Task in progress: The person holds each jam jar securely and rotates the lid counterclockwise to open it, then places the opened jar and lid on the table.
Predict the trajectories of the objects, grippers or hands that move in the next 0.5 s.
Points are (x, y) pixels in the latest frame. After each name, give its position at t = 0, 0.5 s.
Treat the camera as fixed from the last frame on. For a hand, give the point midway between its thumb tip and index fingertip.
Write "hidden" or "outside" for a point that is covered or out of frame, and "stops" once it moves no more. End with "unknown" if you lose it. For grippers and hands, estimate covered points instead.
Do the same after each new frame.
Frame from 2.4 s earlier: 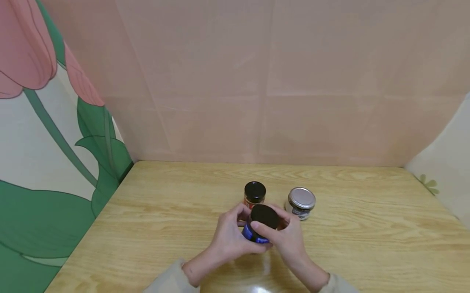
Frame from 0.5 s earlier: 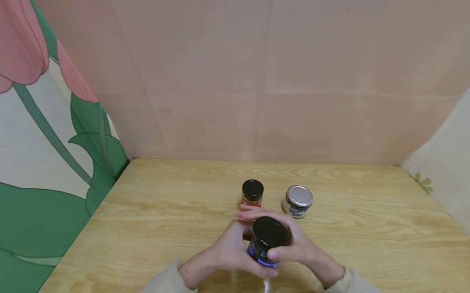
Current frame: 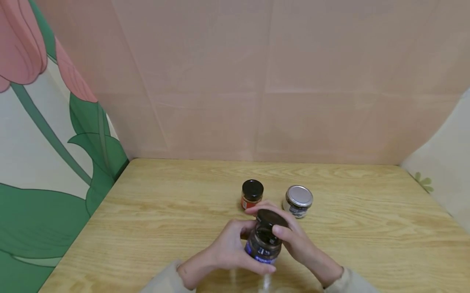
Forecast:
right hand: (268, 218) (273, 206)

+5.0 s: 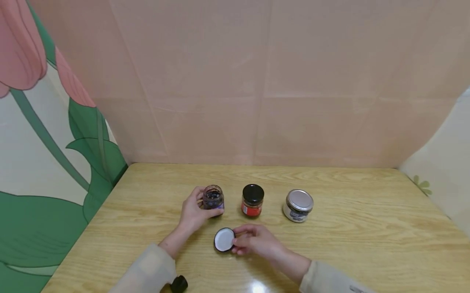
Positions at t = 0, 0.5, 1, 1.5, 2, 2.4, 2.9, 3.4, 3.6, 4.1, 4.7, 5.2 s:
black lid of red-label jar: (253, 193) (253, 193) (253, 193) (253, 193) (253, 193) (253, 193) (253, 193) (253, 193) (252, 192) (253, 193) (253, 193) (261, 199)
left hand: (225, 200) (226, 201) (225, 199) (228, 193) (242, 193) (251, 192) (261, 192) (261, 195) (262, 198) (262, 202) (262, 207) (268, 217)
right hand: (241, 237) (239, 239) (241, 240) (247, 235) (261, 229) (269, 226) (276, 225) (280, 224) (281, 225) (282, 225) (282, 224) (289, 216)

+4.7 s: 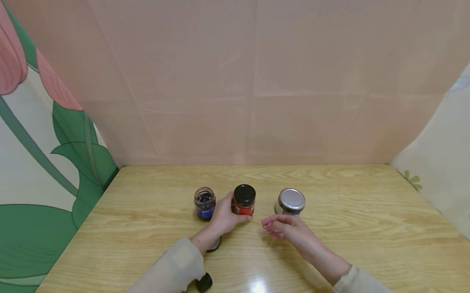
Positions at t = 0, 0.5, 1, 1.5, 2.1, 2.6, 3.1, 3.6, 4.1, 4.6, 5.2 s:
glass jam jar with red label: (244, 206) (249, 213) (250, 219) (251, 222) (252, 223) (253, 225) (254, 230) (254, 234) (257, 229) (260, 232) (264, 239)
black lid of red-label jar: (245, 193) (252, 199) (259, 203) (260, 205) (262, 205) (264, 210) (263, 213) (264, 218) (266, 210) (270, 212) (274, 222)
left hand: (255, 207) (260, 217) (263, 222) (262, 227) (264, 227) (268, 229) (270, 237) (269, 244) (273, 233) (276, 236) (280, 242)
right hand: (274, 224) (280, 216) (277, 205) (266, 208) (265, 205) (268, 209) (266, 214) (266, 218) (262, 208) (262, 210) (265, 227)

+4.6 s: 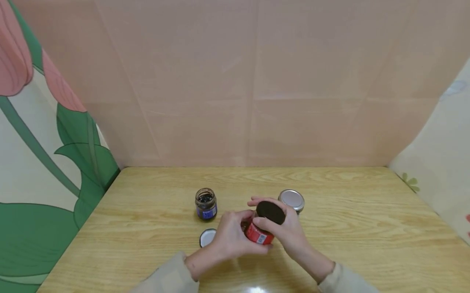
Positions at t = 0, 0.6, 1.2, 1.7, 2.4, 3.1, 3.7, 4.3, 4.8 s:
glass jam jar with red label: (261, 231) (264, 239) (263, 229) (265, 231) (274, 243) (268, 234) (252, 213) (247, 203) (247, 199)
black lid of red-label jar: (270, 212) (275, 221) (275, 211) (276, 213) (282, 217) (284, 201) (283, 206) (281, 218) (275, 226)
left hand: (276, 236) (280, 242) (279, 232) (279, 236) (292, 252) (285, 246) (271, 219) (260, 205) (259, 202)
right hand: (262, 210) (266, 226) (267, 209) (265, 213) (272, 222) (284, 196) (286, 194) (285, 210) (282, 217)

